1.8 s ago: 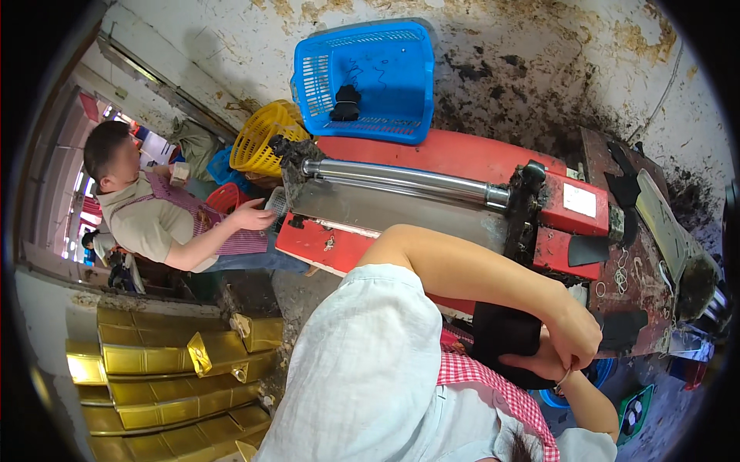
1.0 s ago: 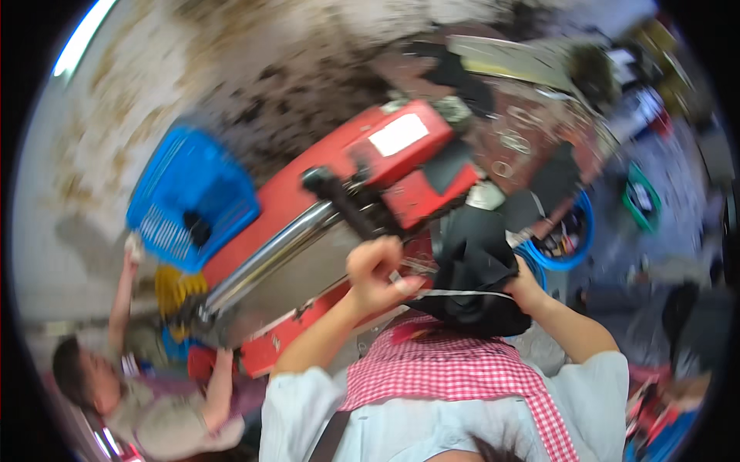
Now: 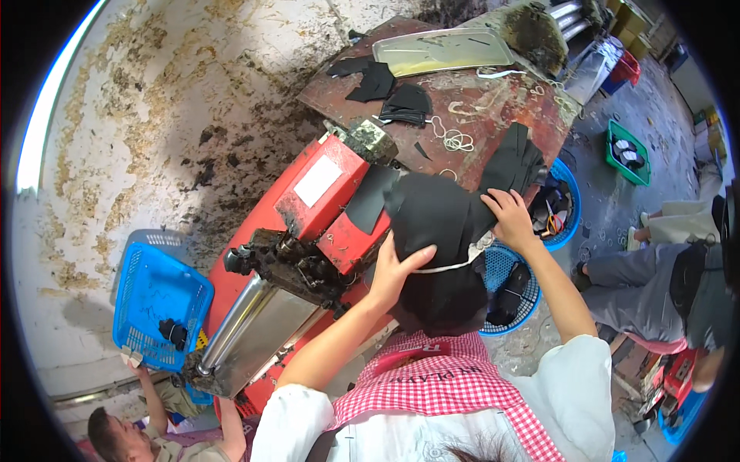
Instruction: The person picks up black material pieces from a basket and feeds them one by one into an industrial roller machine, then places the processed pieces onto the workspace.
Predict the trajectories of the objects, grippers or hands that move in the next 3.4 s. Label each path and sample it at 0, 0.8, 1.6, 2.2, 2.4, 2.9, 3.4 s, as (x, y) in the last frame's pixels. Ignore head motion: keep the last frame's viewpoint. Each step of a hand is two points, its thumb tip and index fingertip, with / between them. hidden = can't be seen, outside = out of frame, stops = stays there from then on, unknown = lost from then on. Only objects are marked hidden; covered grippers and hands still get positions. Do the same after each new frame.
stack of black material pieces: (439, 248) (471, 257) (340, 343) (343, 331) (329, 335) (347, 359) (343, 372)
white rubber band: (445, 267) hidden (330, 320) (338, 302) (329, 309) hidden hidden
left hand: (433, 250)/(419, 218) (478, 270)/(454, 211) (323, 333)/(322, 307) (360, 332)/(333, 298) (350, 336)/(322, 309) (365, 393)/(361, 368) (326, 388)/(320, 375)
right hand: (498, 220)/(485, 198) (521, 223)/(544, 191) (325, 299)/(319, 290) (353, 301)/(345, 295) (346, 314)/(346, 308) (333, 211)/(278, 218) (372, 367)/(357, 346)

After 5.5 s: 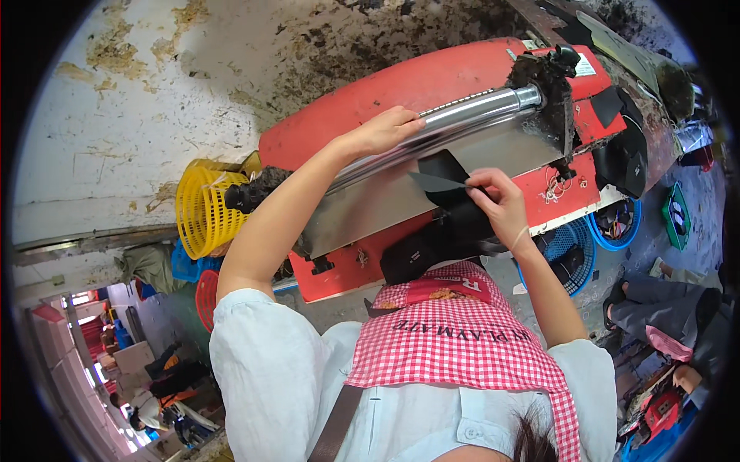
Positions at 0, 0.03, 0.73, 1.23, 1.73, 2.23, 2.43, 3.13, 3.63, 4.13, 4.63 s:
black material piece: (449, 185) (447, 181) (405, 81) hidden hidden hidden hidden hidden hidden hidden hidden
black material piece: hidden hidden (491, 213) (460, 160) hidden hidden hidden hidden hidden hidden hidden
black material piece: hidden hidden hidden hidden hidden (483, 177) (470, 162) hidden hidden hidden hidden
black material piece: hidden hidden hidden hidden hidden hidden hidden (478, 222) (470, 146) hidden hidden
bunch of glued black pieces: hidden hidden hidden (417, 89) (377, 51) (401, 87) (410, 101) (399, 71) (435, 67) (360, 23) (457, 87)
left hand: (421, 121)/(419, 123) (424, 120)/(422, 122) (370, 15)/(377, 6) (438, 63)/(441, 59) outside (455, 103)/(452, 106) (446, 82)/(444, 83) (398, 29)/(409, 30) (436, 68)/(433, 61) outside (451, 105)/(449, 106)
right hand: (472, 191)/(470, 183) (469, 186)/(468, 178) (505, 207)/(502, 194) (466, 247)/(465, 235) (421, 259)/(416, 251) (484, 175)/(496, 152) (475, 238)/(482, 217) (495, 218)/(495, 204) (449, 259)/(446, 245) (399, 259)/(400, 253) (488, 168)/(500, 146)

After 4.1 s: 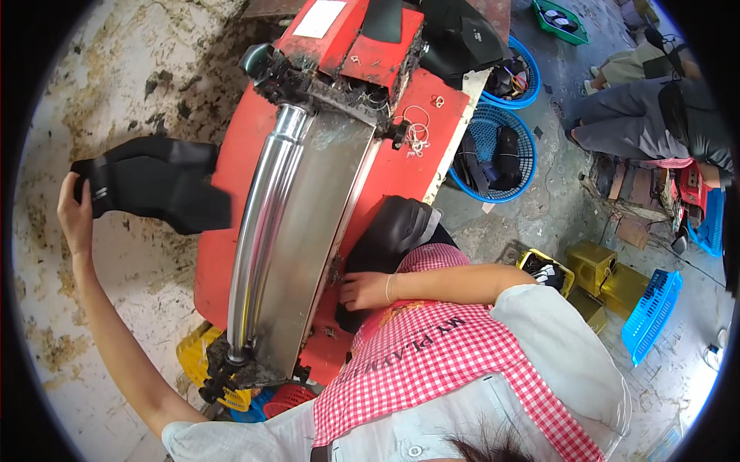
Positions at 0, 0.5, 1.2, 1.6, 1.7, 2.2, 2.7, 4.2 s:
black material piece: hidden (321, 207) (194, 181) hidden hidden hidden hidden hidden
black material piece: hidden hidden hidden (350, 249) (327, 231) (243, 200) hidden hidden
bunch of glued black pieces: (156, 182) (255, 155) (207, 144) (210, 166) (245, 174) (205, 162) (164, 199) (243, 185)
left hand: (81, 182)/(74, 176) (264, 176)/(267, 174) (107, 158)/(100, 158) (218, 182)/(228, 174) (248, 192)/(255, 188) (168, 172)/(158, 175) (139, 168)/(140, 163) (244, 210)/(255, 204)
right hand: (355, 308)/(351, 304) (331, 204)/(324, 173) (363, 285)/(355, 284) (356, 236)/(345, 211) (336, 224)/(327, 192) (370, 298)/(362, 296) (363, 276)/(355, 263) (352, 221)/(348, 214)

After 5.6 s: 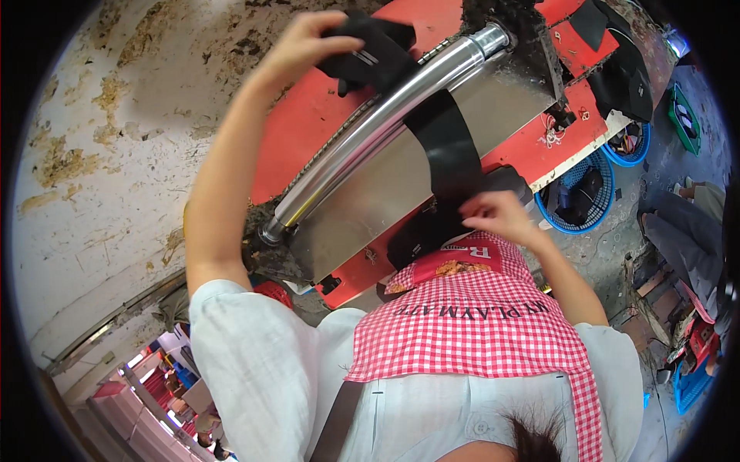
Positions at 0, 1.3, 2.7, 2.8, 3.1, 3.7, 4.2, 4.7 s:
black material piece: hidden hidden (449, 218) (464, 194) (449, 135) (319, 65) hidden hidden
black material piece: hidden hidden hidden hidden hidden hidden (460, 178) (464, 136)
bunch of glued black pieces: (376, 44) (383, 67) (379, 70) (379, 69) (383, 69) (367, 26) (374, 53) (388, 68)
left hand: (355, 50)/(353, 45) (368, 95)/(382, 92) (372, 95)/(385, 91) (373, 94)/(385, 91) (392, 87)/(381, 77) outside (368, 81)/(381, 79) (399, 95)/(391, 91)
right hand: (466, 223)/(463, 209) (495, 180)/(491, 173) (470, 207)/(469, 195) (479, 177)/(481, 162) (462, 159)/(471, 120) (413, 246)/(402, 235) (470, 171)/(475, 143) (511, 173)/(513, 166)

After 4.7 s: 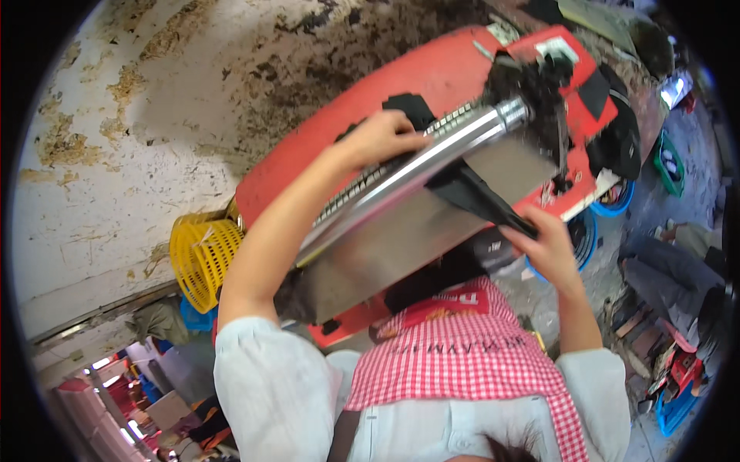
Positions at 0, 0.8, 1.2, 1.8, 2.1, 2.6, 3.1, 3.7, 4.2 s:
black material piece: (474, 194) (319, 18) (341, 18) (630, 244) (603, 238) (593, 246) (591, 245) (604, 283) (619, 283)
bunch of glued black pieces: (402, 115) (329, 96) (304, 93) (307, 72) (376, 41) (364, 126) stops
black piece with white glue smear: hidden hidden hidden (320, 46) (334, 16) (333, 103) outside hidden hidden
left hand: (415, 146)/(407, 140) (286, 2)/outside (292, 18)/(258, 25) (288, 24)/(299, 7) (283, 15)/outside (302, 88)/(308, 78) outside (429, 75)/(432, 52) (565, 257)/(573, 240)
right hand: (514, 231)/(516, 224) (458, 99)/(462, 90) (377, 0)/outside (652, 246)/(653, 224) (630, 253)/(631, 238) (613, 253)/(613, 238) (611, 253)/(615, 237) (625, 275)/(631, 245) (643, 257)/(636, 224)

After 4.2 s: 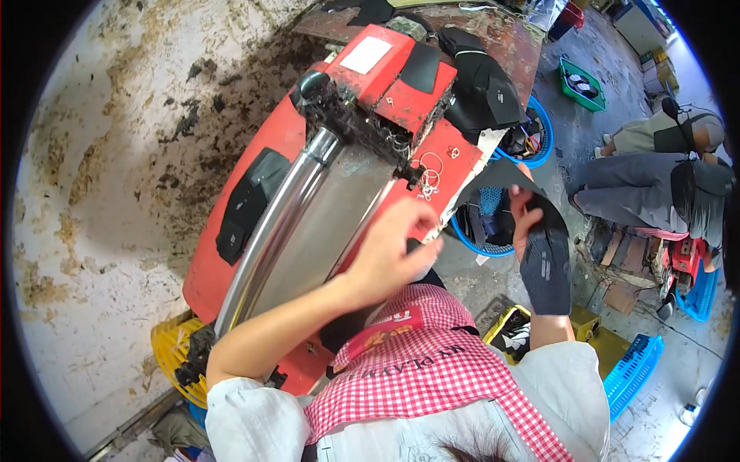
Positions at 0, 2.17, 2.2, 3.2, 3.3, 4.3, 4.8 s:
black material piece: (541, 231) (404, 192) (404, 192) hidden hidden (374, 127) (434, 167)
black piece with white glue smear: hidden (310, 112) (310, 112) (310, 112) (310, 112) (195, 94) (319, 254)
left hand: (435, 245)/(436, 225) (260, 251)/(246, 226) (266, 262)/(249, 228) (226, 235)/(221, 219) (235, 240)/(230, 227) (186, 117)/(211, 81) (282, 280)/(292, 254)
right hand: (541, 194)/(518, 166) (276, 256)/(242, 226) (251, 271)/(215, 244) (313, 185)/(296, 166) (348, 206)/(334, 190) (416, 176)/(408, 170) (412, 189)/(394, 184)

